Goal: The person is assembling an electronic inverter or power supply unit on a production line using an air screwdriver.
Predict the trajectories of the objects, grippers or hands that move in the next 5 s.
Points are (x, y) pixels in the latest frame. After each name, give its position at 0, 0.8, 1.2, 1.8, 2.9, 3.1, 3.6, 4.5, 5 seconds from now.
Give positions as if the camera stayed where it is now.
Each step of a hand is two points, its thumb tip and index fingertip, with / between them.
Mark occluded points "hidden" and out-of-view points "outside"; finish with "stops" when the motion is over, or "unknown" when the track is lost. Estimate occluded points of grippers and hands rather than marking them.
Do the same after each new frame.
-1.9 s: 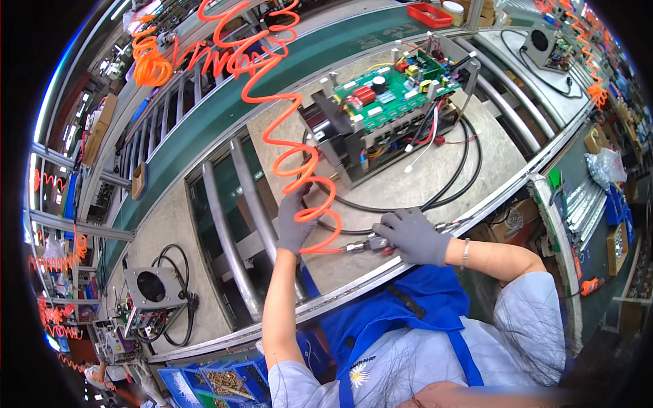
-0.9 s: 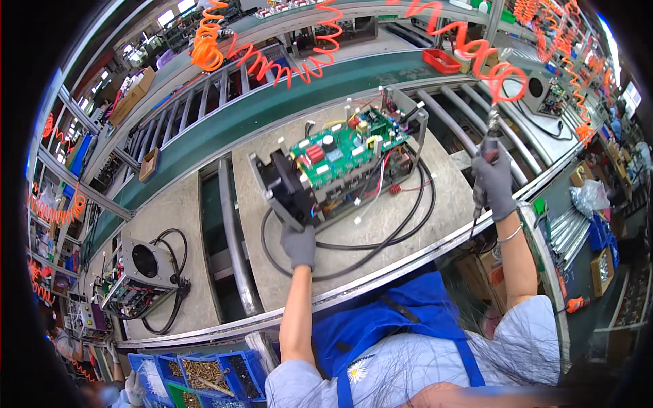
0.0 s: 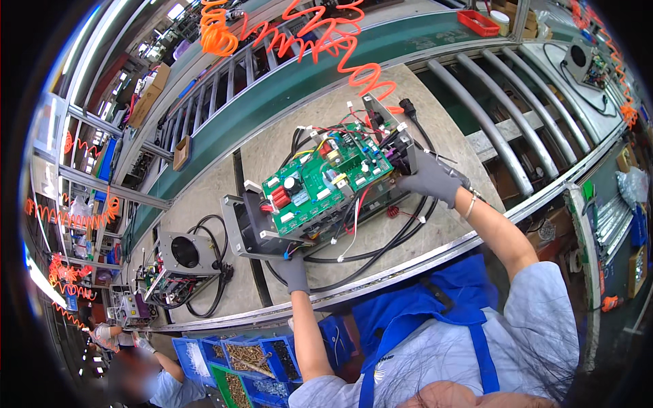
left hand: (297, 249)/(288, 242) (276, 267)/(261, 258) (361, 229)/(344, 221) (354, 211)/(365, 209) (402, 208)/(394, 209) (395, 224)/(390, 219) (381, 235)/(380, 216) (372, 206)/(365, 212) (377, 205)/(369, 208)
right hand: (402, 185)/(399, 160) (406, 153)/(400, 131) (362, 111)/(361, 109) (361, 115)/(361, 111) (414, 133)/(416, 113) (426, 184)/(422, 171) (389, 199)/(379, 212) (414, 182)/(397, 191) (369, 88)/(367, 86)

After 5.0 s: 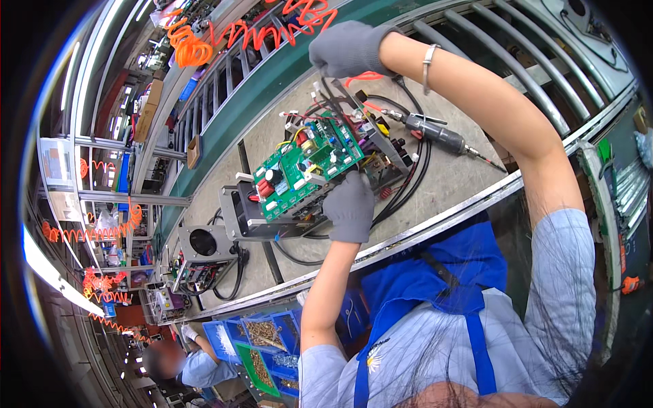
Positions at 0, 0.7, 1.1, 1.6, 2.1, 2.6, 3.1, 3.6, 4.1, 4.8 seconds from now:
left hand: (364, 178)/(356, 182) (359, 138)/(352, 136) (330, 112)/(326, 109) (325, 120)/(326, 120) (297, 118)/(300, 115) (344, 78)/(344, 80) (326, 111)/(321, 114) (297, 93)/(301, 93) (293, 76)/(299, 75) (312, 96)/(316, 74)
right hand: (330, 65)/(329, 64) (323, 92)/(319, 87) (320, 85)/(316, 79) (294, 87)/(308, 81) (316, 111)/(324, 102) (327, 105)/(325, 98) (302, 84)/(308, 78) (278, 75)/(307, 87) (330, 108)/(342, 99) (331, 105)/(333, 100)

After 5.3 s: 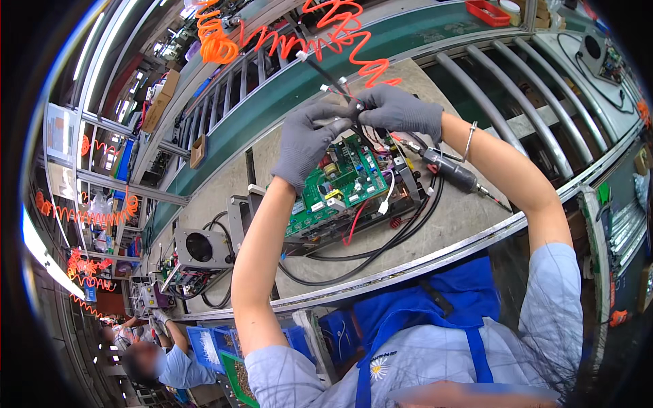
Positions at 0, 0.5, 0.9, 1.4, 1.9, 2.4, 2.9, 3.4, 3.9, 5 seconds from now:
left hand: (347, 124)/(348, 112) (349, 122)/(351, 111) (339, 118)/(337, 114) (337, 127)/(335, 108) (334, 104)/(328, 86) (339, 120)/(328, 110) (351, 109)/(346, 107) (351, 185)/(338, 158) (337, 128)/(339, 125) (302, 258)/(276, 261)
right hand: (357, 116)/(351, 116) (354, 121)/(349, 111) (355, 124)/(350, 111) (346, 115)/(347, 108) (367, 128)/(363, 122) (353, 112)/(356, 109) (352, 111)/(355, 105) (331, 108)/(337, 109) (336, 108)/(337, 110) (412, 170)/(417, 140)

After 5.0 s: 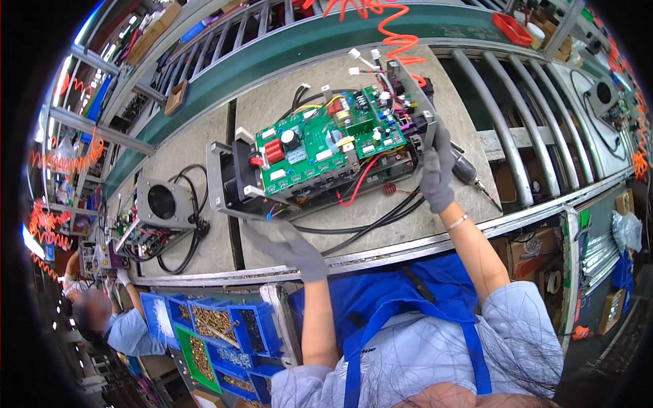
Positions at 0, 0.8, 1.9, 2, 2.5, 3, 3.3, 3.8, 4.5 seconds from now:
left hand: (284, 225)/(252, 226) (413, 179)/(408, 172) (392, 118)/(374, 106) (394, 117)/(376, 109) (390, 92)/(392, 92) (392, 90)/(397, 92) (401, 87)/(408, 85) (399, 95)/(401, 85) (373, 191)/(369, 171)
right hand: (428, 149)/(435, 121) (428, 195)/(423, 171) (386, 150)/(389, 143) (385, 150)/(389, 142) (431, 211)/(433, 192) (464, 230)/(467, 211) (464, 232)/(467, 213) (521, 237)/(528, 223) (587, 297)/(585, 300)

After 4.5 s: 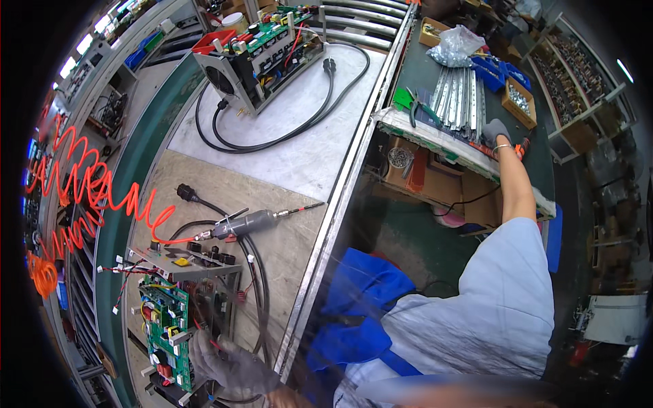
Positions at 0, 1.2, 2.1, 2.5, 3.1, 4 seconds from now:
perforated metal rail: hidden hidden (256, 344) (251, 345) (249, 345) outside
perforated metal rail: hidden hidden (259, 346) (257, 349) (257, 348) (226, 390)
left hand: (217, 338)/(200, 331) (329, 327)/(322, 322) (264, 351)/(250, 348) (249, 361)/(242, 358) (257, 354)/(251, 352) outside
right hand: (486, 127)/(488, 130) (424, 133)/(414, 121) (264, 306)/(247, 307) (266, 317)/(256, 318) (262, 319)/(257, 315) (156, 273)/(127, 229)

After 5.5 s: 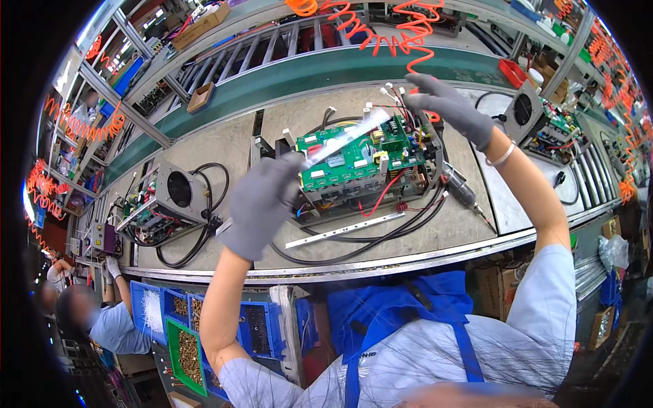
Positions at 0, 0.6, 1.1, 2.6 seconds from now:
perforated metal rail: (309, 161) (345, 165) (347, 165) (354, 159)
left hand: (289, 175)/(290, 153) (383, 167)/(365, 135) (382, 166)/(366, 145) (395, 155)/(376, 147)
right hand: (411, 100)/(409, 83) (453, 170)/(450, 160) (428, 179)/(427, 161) (434, 161)/(429, 148)

